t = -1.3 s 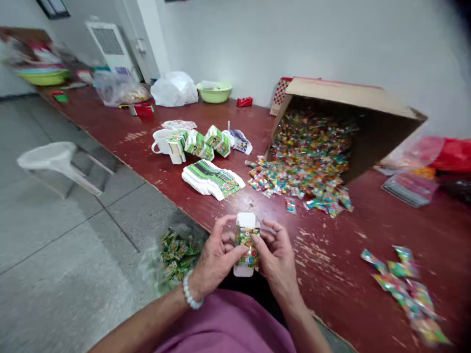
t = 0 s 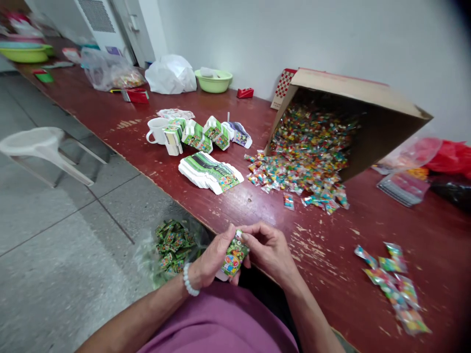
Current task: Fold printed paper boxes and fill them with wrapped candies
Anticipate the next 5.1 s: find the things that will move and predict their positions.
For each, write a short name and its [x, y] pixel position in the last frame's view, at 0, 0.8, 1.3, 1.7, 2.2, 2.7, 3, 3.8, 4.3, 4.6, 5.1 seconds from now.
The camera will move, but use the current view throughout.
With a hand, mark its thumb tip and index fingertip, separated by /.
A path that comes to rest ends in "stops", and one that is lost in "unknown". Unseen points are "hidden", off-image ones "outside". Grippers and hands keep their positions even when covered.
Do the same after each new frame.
green printed paper box: [233, 258] [232, 255] [228, 253] [230, 259] [210, 244] [228, 260] [227, 247] [225, 252] [227, 253] [227, 255] [221, 255]
wrapped colorful candy: [288, 201] [288, 201] [288, 201] [289, 198] [248, 230] [236, 241] hidden hidden hidden hidden hidden
left hand: [235, 226]/[254, 235] [239, 229]/[253, 232] [238, 228]/[244, 223] [239, 260]/[239, 243] [209, 251]/[203, 245] [236, 280]/[241, 256] [235, 238]/[241, 234] [228, 224]/[242, 238] [230, 227]/[244, 230] [229, 225]/[245, 232] [229, 228]/[243, 240]
right hand: [242, 234]/[239, 235] [241, 232]/[243, 238] [239, 242]/[234, 232] [286, 198]/[289, 197] [255, 229]/[250, 228] [239, 239]/[238, 229] [250, 232]/[245, 224] [240, 238]/[238, 241] [235, 242]/[236, 242] [236, 240]/[238, 245] [232, 247]/[227, 245]

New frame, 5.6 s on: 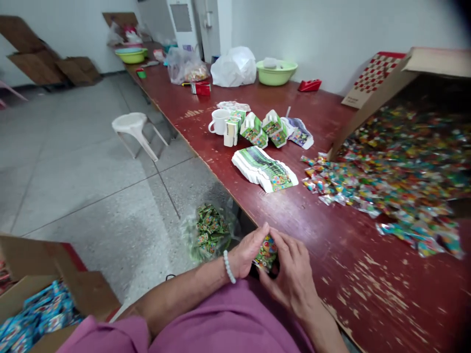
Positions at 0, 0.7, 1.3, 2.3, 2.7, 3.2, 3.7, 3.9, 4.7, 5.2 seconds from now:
green printed paper box: [280, 178] [280, 178] [278, 183] [286, 229] [290, 236] [282, 253] [288, 246] [298, 240] [292, 257] [294, 257]
left hand: [270, 223]/[282, 236] [261, 186]/[260, 175] [270, 184]/[267, 178] [298, 262]/[299, 251] [306, 255]/[296, 262] [294, 281]/[288, 272] [308, 254]/[300, 253] [305, 249]/[298, 232] [305, 243]/[304, 241] [304, 240]/[297, 228]
right hand: [265, 261]/[269, 229] [287, 185]/[296, 177] [291, 180]/[298, 181] [303, 221]/[298, 204] [294, 239]/[297, 227] [294, 257]/[299, 255] [301, 241]/[293, 246] [308, 240]/[299, 241] [309, 241]/[306, 247] [309, 240]/[307, 244]

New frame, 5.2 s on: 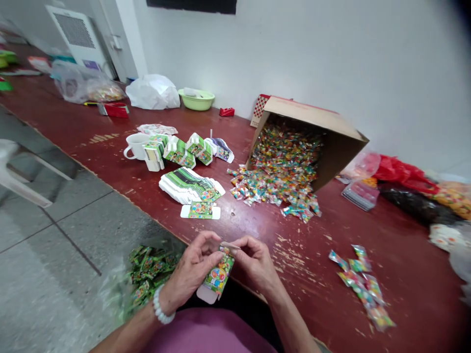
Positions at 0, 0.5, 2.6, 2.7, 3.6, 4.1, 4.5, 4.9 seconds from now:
green printed paper box: [219, 273] [218, 268] [176, 301] [180, 296] [209, 248] [208, 247] [214, 256] [216, 265]
wrapped colorful candy: hidden hidden [260, 228] [257, 226] [235, 242] [235, 244] [238, 238] hidden
left hand: [224, 252]/[221, 243] [220, 236]/[234, 241] [170, 319]/[182, 307] unknown
right hand: [230, 250]/[231, 253] [228, 251]/[228, 255] [258, 221]/[260, 222] [259, 219]/[259, 222] [246, 240]/[246, 242] [245, 242]/[246, 243] [247, 237]/[248, 240] [242, 251]/[235, 243]

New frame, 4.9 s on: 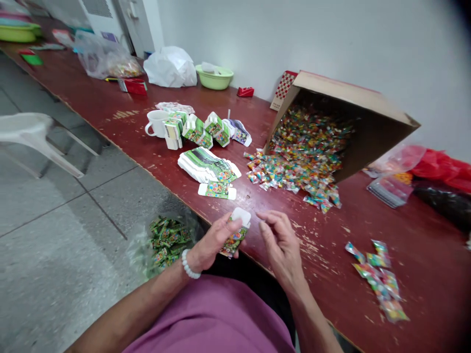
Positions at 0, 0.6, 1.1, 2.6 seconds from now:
green printed paper box: [233, 237] [229, 247] [220, 258] hidden
left hand: [243, 222]/[247, 227] [233, 225]/[242, 227] [224, 232]/[241, 236] [151, 228]/[147, 228]
right hand: [260, 227]/[253, 220] [241, 239]/[243, 226] [225, 246]/[228, 243] [203, 252]/[202, 234]

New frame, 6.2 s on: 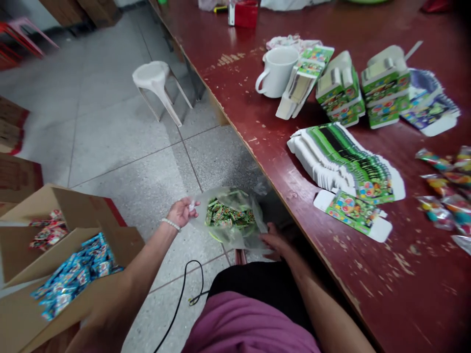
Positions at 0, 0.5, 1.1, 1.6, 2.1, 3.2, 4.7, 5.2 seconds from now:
clear plastic bag of green boxes: [230, 218] [218, 221] [209, 227] [217, 228] [225, 224] [235, 222] [248, 226] [264, 247]
left hand: [194, 194]/[197, 196] [164, 182]/[165, 175] [177, 186]/[173, 177] [154, 185]/[151, 176] [187, 187]/[182, 177] [198, 196]/[194, 187] [230, 239]/[230, 231] [353, 226]/[365, 205]
right hand: [254, 230]/[259, 221] [252, 216]/[257, 201] [235, 235]/[235, 200] [277, 244]/[277, 214] [260, 232]/[262, 211] [280, 241]/[283, 230] [288, 264]/[291, 241] unknown

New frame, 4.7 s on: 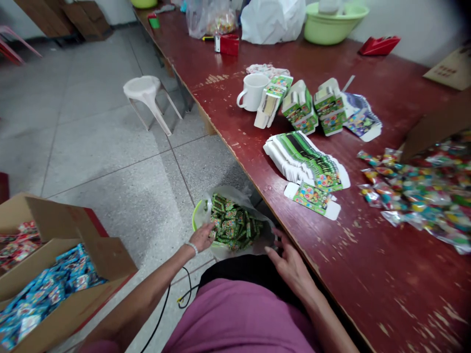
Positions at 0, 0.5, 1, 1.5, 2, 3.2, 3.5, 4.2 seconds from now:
green printed paper box: [312, 199] [311, 198] [316, 194] [326, 309] [331, 297] [353, 339] [349, 341] [337, 308]
clear plastic bag of green boxes: [234, 223] [246, 235] stops
left hand: [218, 237]/[218, 230] [308, 205]/[315, 190] [320, 209]/[313, 199] outside outside [383, 351]/[389, 338] outside/[376, 302] [384, 296]/[380, 340]

